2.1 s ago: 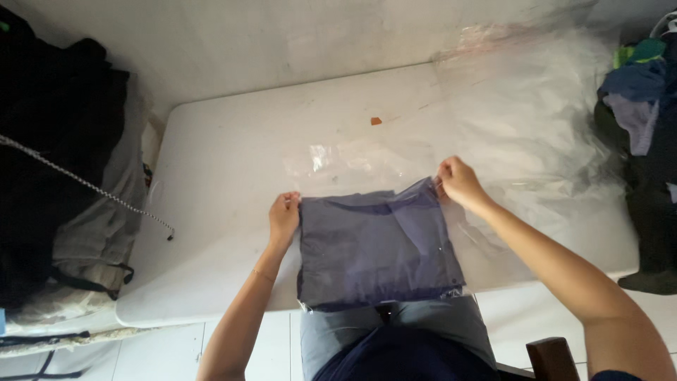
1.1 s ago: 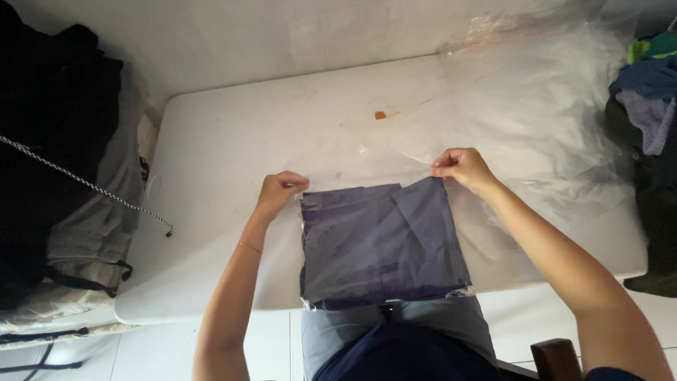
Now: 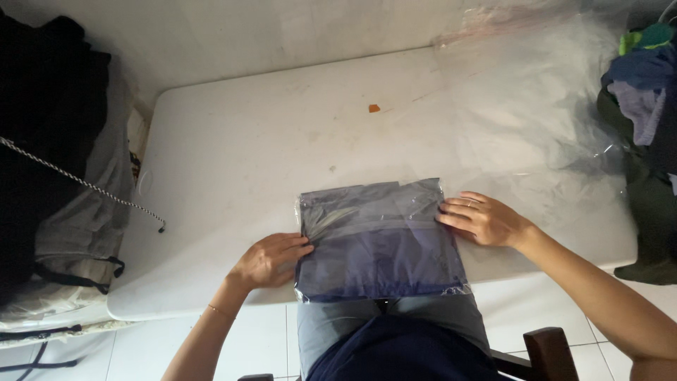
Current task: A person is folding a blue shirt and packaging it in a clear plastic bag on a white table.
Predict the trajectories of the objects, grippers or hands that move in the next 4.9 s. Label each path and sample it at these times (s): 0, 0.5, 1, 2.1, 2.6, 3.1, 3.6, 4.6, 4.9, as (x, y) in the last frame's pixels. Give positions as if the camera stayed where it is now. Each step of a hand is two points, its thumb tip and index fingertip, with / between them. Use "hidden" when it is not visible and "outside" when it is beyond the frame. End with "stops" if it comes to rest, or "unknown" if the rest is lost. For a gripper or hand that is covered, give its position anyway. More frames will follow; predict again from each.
folded blue shirt in clear plastic bag: (378, 242) (375, 187) (379, 206) (372, 203) (373, 201) (374, 197) (382, 197) stops
left hand: (299, 264)/(312, 249) (285, 188)/(284, 196) (326, 197)/(313, 179) (409, 234)/(414, 225) (406, 234)/(404, 232) (381, 234)/(393, 222) (369, 218)/(362, 189) (386, 200)/(370, 171) (366, 183)/(353, 161)
right hand: (450, 226)/(441, 219) (466, 180)/(460, 185) (456, 196)/(460, 183) (448, 234)/(445, 229) (422, 234)/(426, 229) (447, 222)/(441, 222) (420, 209)/(417, 177) (394, 204)/(398, 173) (417, 176)/(419, 156)

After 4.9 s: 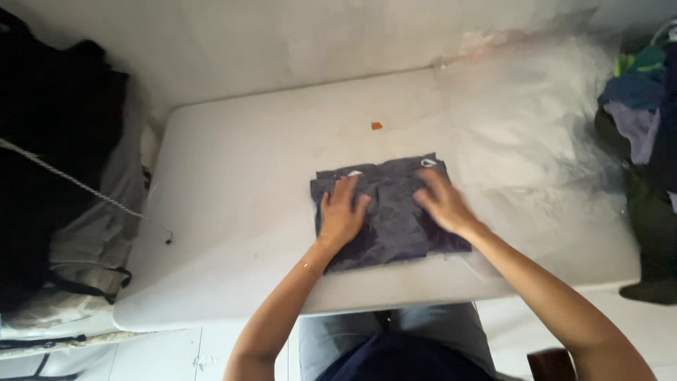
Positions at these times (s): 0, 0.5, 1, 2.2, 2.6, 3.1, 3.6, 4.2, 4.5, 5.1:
left hand: (368, 197)/(356, 176) (324, 196)/(312, 200) (312, 172)/(309, 175) (420, 248)/(418, 245) (386, 251)/(392, 245) (375, 238)/(367, 208) (377, 236)/(366, 206) (348, 271)/(348, 249) (327, 264)/(331, 256) (322, 274)/(326, 251)
right hand: (417, 191)/(419, 172) (437, 186)/(449, 184) (433, 159)/(440, 160) (437, 246)/(435, 237) (444, 240)/(432, 237) (410, 243)/(407, 208) (408, 237)/(407, 208) (455, 257)/(448, 243) (460, 245)/(454, 242) (464, 256)/(458, 231)

